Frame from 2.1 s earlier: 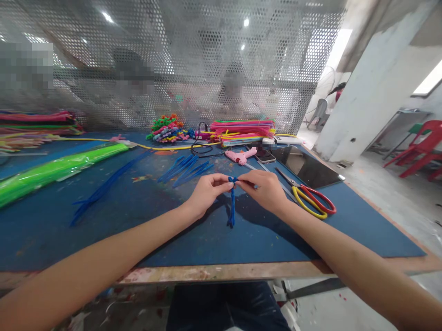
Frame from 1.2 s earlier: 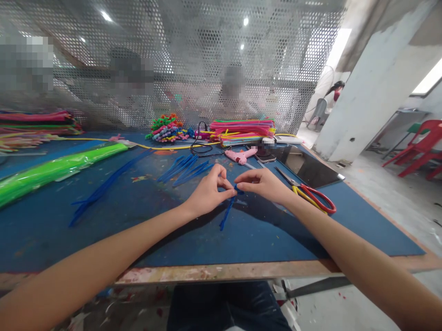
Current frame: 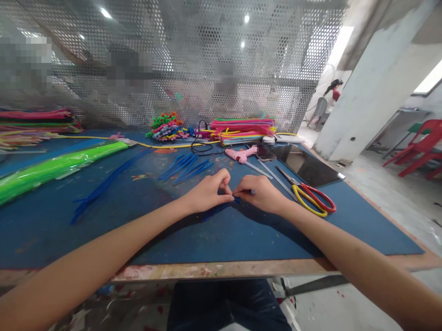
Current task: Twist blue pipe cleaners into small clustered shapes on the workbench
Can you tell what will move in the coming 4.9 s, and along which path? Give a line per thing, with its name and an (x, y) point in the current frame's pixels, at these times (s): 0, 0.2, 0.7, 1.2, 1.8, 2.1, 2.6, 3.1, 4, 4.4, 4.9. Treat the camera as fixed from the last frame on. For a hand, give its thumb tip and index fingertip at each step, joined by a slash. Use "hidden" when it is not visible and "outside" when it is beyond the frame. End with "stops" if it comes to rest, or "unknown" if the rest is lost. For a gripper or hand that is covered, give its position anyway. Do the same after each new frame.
blue pipe cleaner cluster: (224, 202) (227, 196) (233, 194) (237, 185) (236, 185) (238, 187) (240, 199) (245, 214) (236, 191) (231, 188) (223, 152)
left hand: (234, 198)/(226, 186) (235, 187)/(226, 179) (239, 185)/(234, 183) (240, 190)/(240, 185) (230, 187)/(235, 185) (232, 187)/(236, 184) (233, 196)/(238, 195) (235, 207)/(241, 208) (234, 193)/(235, 198) (232, 193)/(231, 193) (225, 154)/(224, 153)
right hand: (237, 193)/(234, 196) (241, 176)/(239, 180) (238, 180)/(239, 181) (237, 178)/(242, 184) (236, 183)/(237, 192) (240, 186)/(241, 191) (238, 192)/(237, 200) (243, 211)/(241, 216) (241, 196)/(243, 205) (238, 206)/(242, 215) (235, 159)/(235, 151)

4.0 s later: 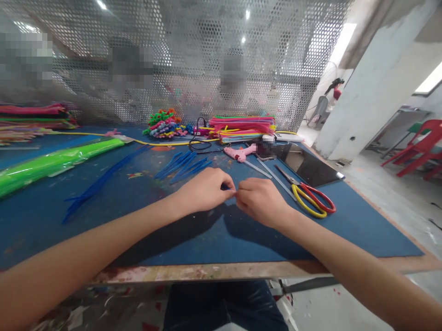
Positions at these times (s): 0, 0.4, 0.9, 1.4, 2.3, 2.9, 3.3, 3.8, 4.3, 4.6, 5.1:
blue pipe cleaner cluster: (233, 190) (228, 188) (221, 150) (231, 170) (231, 180) (230, 178) (231, 176) (233, 177) (235, 180) (234, 175) (233, 172)
left hand: (232, 193)/(232, 198) (230, 193)/(228, 193) (223, 153)/(221, 152) (232, 178)/(231, 179) (232, 188)/(230, 190) (231, 187)/(231, 186) (232, 182)/(231, 182) (233, 184)/(231, 185) (234, 185)/(233, 186) (232, 181)/(230, 182) (235, 180)/(231, 183)
right hand: (238, 196)/(241, 206) (235, 206)/(239, 215) (233, 158)/(233, 150) (231, 173)/(233, 174) (229, 187)/(239, 189) (232, 182)/(234, 185) (234, 179)/(233, 177) (234, 178)/(236, 176) (234, 185)/(234, 178) (230, 177)/(233, 172) (230, 175)/(234, 170)

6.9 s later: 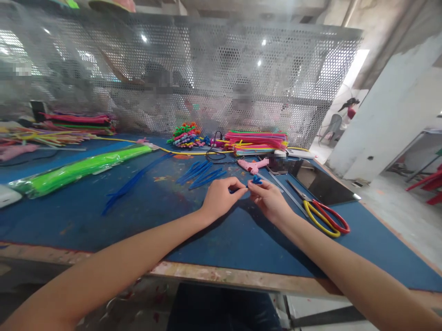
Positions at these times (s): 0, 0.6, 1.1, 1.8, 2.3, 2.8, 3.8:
blue pipe cleaner cluster: (250, 185) (251, 184) (242, 181) (242, 184) (240, 185) (240, 182) (241, 187)
left hand: (246, 189)/(245, 193) (250, 192)/(247, 198) (246, 185)/(243, 185) (245, 182)/(244, 180) (243, 176)/(246, 177) (244, 178)/(240, 179) (248, 184)/(243, 185)
right hand: (248, 184)/(251, 184) (247, 187)/(250, 184) (241, 190)/(242, 187) (241, 190)/(243, 191) (242, 189)/(244, 193) (243, 189)/(243, 190) (248, 182)/(248, 181)

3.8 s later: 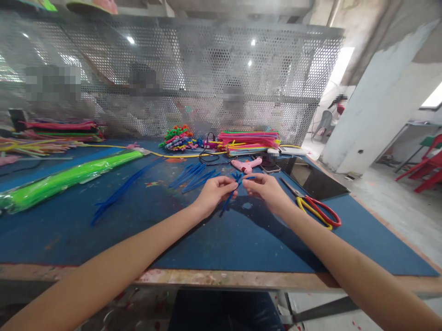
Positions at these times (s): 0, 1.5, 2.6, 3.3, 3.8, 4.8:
blue pipe cleaner cluster: (234, 188) (238, 185) (237, 188) (233, 183) (233, 180) (242, 178)
left hand: (241, 185)/(236, 186) (242, 187)/(236, 187) (243, 194)/(238, 194) (239, 185)/(234, 186) (238, 182)/(236, 182) (231, 177)/(229, 164)
right hand: (241, 183)/(241, 182) (247, 187)/(242, 189) (245, 188)/(243, 193) (239, 191)/(233, 187) (238, 186)/(235, 188) (245, 182)/(245, 188)

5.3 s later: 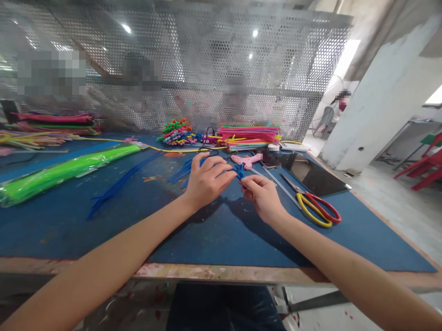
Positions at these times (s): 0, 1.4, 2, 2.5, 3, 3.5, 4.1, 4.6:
blue pipe cleaner cluster: (239, 174) (238, 177) (236, 177) (234, 180) (237, 190) (234, 185) (238, 187) (234, 182)
left hand: (232, 180)/(239, 179) (240, 180)/(242, 176) (236, 175)/(236, 175) (240, 179)/(236, 181) (241, 192)/(241, 191) (235, 171)/(237, 190) (237, 191)/(239, 191) (234, 176)/(237, 193)
right hand: (241, 180)/(241, 185) (239, 181)/(240, 186) (238, 186)/(237, 185) (242, 183)/(243, 188) (242, 190)/(248, 194) (249, 189)/(242, 188) (241, 189)/(244, 196) (247, 190)/(242, 190)

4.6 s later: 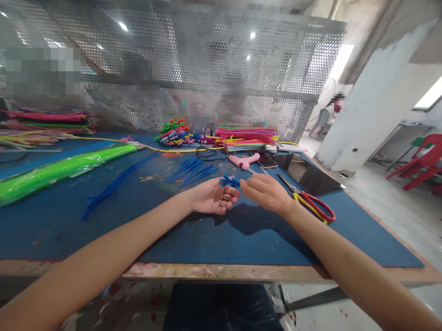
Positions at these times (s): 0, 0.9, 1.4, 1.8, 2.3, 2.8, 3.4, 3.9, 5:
blue pipe cleaner cluster: (232, 182) (232, 192) (232, 194) (233, 174) stops
left hand: (232, 176)/(235, 193) (235, 196)/(232, 199) (233, 195)/(232, 196) (236, 179)/(233, 175) (237, 185)/(232, 177) (237, 183)/(230, 174) (237, 180)/(232, 177) (236, 178)/(230, 182) (219, 161)/(233, 168)
right hand: (244, 190)/(240, 190) (239, 196)/(242, 204) (237, 197)/(237, 201) (237, 182)/(238, 186) (237, 183)/(241, 189) (236, 182)/(243, 189) (235, 184)/(240, 190) (235, 186)/(241, 195) (235, 184)/(244, 194)

